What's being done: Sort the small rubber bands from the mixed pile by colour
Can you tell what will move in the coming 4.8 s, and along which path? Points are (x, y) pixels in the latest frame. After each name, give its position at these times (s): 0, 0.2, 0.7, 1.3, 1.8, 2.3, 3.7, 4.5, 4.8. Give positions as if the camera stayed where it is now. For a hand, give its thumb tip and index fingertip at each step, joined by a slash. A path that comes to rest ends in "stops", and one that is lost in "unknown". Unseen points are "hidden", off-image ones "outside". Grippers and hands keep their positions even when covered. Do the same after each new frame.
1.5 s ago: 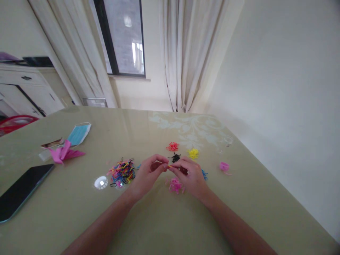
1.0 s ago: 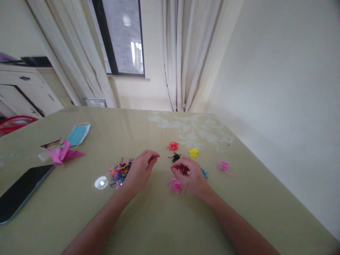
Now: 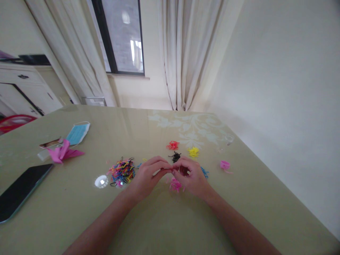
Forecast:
red rubber band: (172, 170) (170, 168) (171, 169) (174, 167) (172, 166) (173, 165) (177, 171) (175, 156) (175, 142)
left hand: (169, 169)/(172, 170) (169, 166)/(170, 169) (171, 163)/(170, 170) (173, 166)/(173, 168) (171, 164)/(170, 167) (173, 165)/(171, 169) (178, 171)/(173, 173) (152, 158)/(153, 159) (143, 161)/(147, 163)
right hand: (173, 170)/(171, 171) (173, 171)/(171, 172) (176, 170)/(174, 172) (178, 168)/(175, 169) (176, 168)/(174, 170) (176, 167)/(174, 169) (179, 168)/(178, 171) (176, 157)/(175, 158) (176, 143)/(174, 146)

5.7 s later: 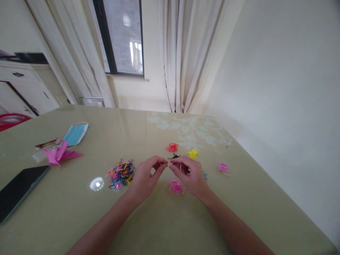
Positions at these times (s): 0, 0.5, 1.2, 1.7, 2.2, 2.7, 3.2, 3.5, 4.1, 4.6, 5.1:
yellow rubber band: (169, 162) (169, 163) (176, 166) (192, 151) hidden hidden hidden hidden hidden hidden hidden
black rubber band: hidden hidden hidden hidden hidden (167, 164) (169, 165) (169, 164) (180, 153) hidden hidden
left hand: (167, 164)/(169, 166) (168, 166)/(169, 163) (158, 163)/(161, 156) (133, 160)/(134, 165) (138, 158)/(141, 159) (166, 163)/(164, 161) (169, 167)/(169, 165) (167, 164)/(168, 165) (141, 161)/(140, 161) (140, 160)/(140, 164) (163, 163)/(161, 163)
right hand: (170, 165)/(169, 164) (173, 165)/(170, 165) (180, 168)/(176, 167) (195, 150)/(193, 151) (194, 149)/(192, 149) (168, 168)/(168, 164) (171, 166)/(170, 169) (172, 167)/(170, 168) (183, 156)/(181, 157) (177, 163)/(176, 164) (170, 165)/(169, 162)

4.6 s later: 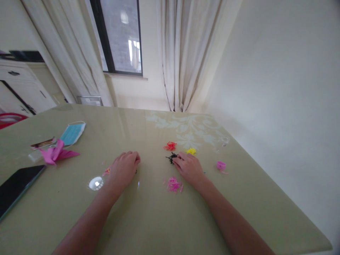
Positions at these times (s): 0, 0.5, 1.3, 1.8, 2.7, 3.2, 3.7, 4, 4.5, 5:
blue rubber band: hidden (160, 163) (166, 168) (169, 168) hidden hidden hidden hidden hidden hidden
pink rubber band: hidden hidden hidden hidden hidden (166, 163) (169, 168) (170, 164) (173, 174) hidden
left hand: (137, 159)/(138, 163) (160, 161)/(159, 162) (165, 164)/(164, 168) (153, 154)/(155, 157) (152, 158)/(154, 161) (164, 163)/(165, 162) (168, 169)/(170, 167) (159, 163)/(161, 161) (134, 163)/(135, 166) (136, 159)/(139, 162)
right hand: (175, 161)/(174, 162) (168, 164)/(167, 161) (168, 168)/(167, 174) (170, 164)/(169, 172) (204, 165)/(201, 167) (166, 163)/(166, 164) (170, 168)/(168, 169) (172, 164)/(169, 163) (174, 172)/(172, 174) (169, 176)/(164, 178)

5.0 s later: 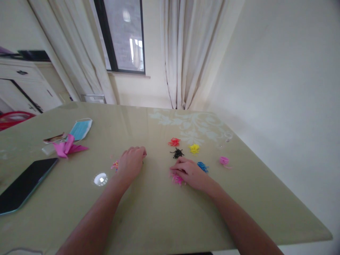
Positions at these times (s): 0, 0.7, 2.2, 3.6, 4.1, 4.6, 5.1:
black rubber band: hidden (155, 156) (173, 163) (175, 162) (183, 151) hidden hidden
red rubber band: hidden hidden hidden hidden hidden (150, 162) (172, 160)
left hand: (141, 154)/(144, 157) (155, 153)/(156, 153) (173, 162)/(173, 163) (173, 163)/(172, 167) (152, 159)/(150, 159) (146, 160)/(147, 163) (171, 161)/(171, 162)
right hand: (173, 170)/(169, 172) (172, 164)/(170, 164) (171, 166)/(171, 169) (178, 162)/(176, 160) (185, 152)/(183, 153) (181, 153)/(179, 154) (174, 160)/(172, 161)

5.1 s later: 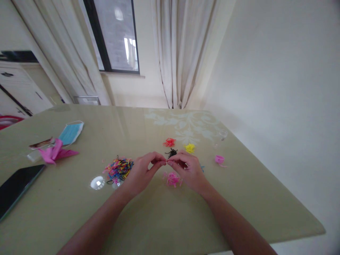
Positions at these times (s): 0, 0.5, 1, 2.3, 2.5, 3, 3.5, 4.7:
red rubber band: (167, 161) (170, 163) (172, 168) hidden hidden hidden hidden hidden
pink rubber band: hidden hidden hidden (163, 155) (167, 162) (171, 167) (172, 171) hidden
left hand: (165, 162)/(165, 163) (166, 162)/(167, 164) (167, 164)/(167, 170) (161, 155)/(161, 158) (166, 161)/(166, 163) (169, 167)/(168, 168) (168, 166)/(167, 171) (139, 152)/(140, 155)
right hand: (168, 162)/(167, 163) (174, 161)/(173, 166) (177, 165)/(176, 173) (170, 161)/(169, 156) (170, 164)/(167, 163) (176, 167)/(174, 171) (176, 168)/(176, 176) (175, 155)/(175, 165)

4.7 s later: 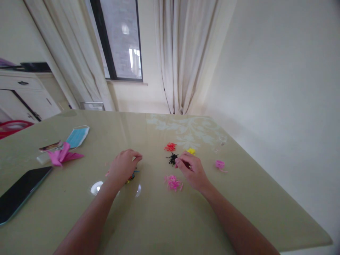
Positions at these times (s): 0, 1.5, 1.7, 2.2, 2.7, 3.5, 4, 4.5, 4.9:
black rubber band: hidden (171, 169) (171, 170) (175, 160) hidden hidden hidden hidden hidden
left hand: (140, 156)/(142, 159) (167, 165)/(166, 172) (167, 164)/(166, 173) (139, 161)/(137, 163) (140, 157)/(141, 161) (167, 165)/(167, 164) stops
right hand: (176, 159)/(176, 169) (175, 167)/(175, 174) (174, 167)/(175, 174) (176, 160)/(176, 162) (176, 159)/(176, 160) (171, 166)/(170, 167) stops

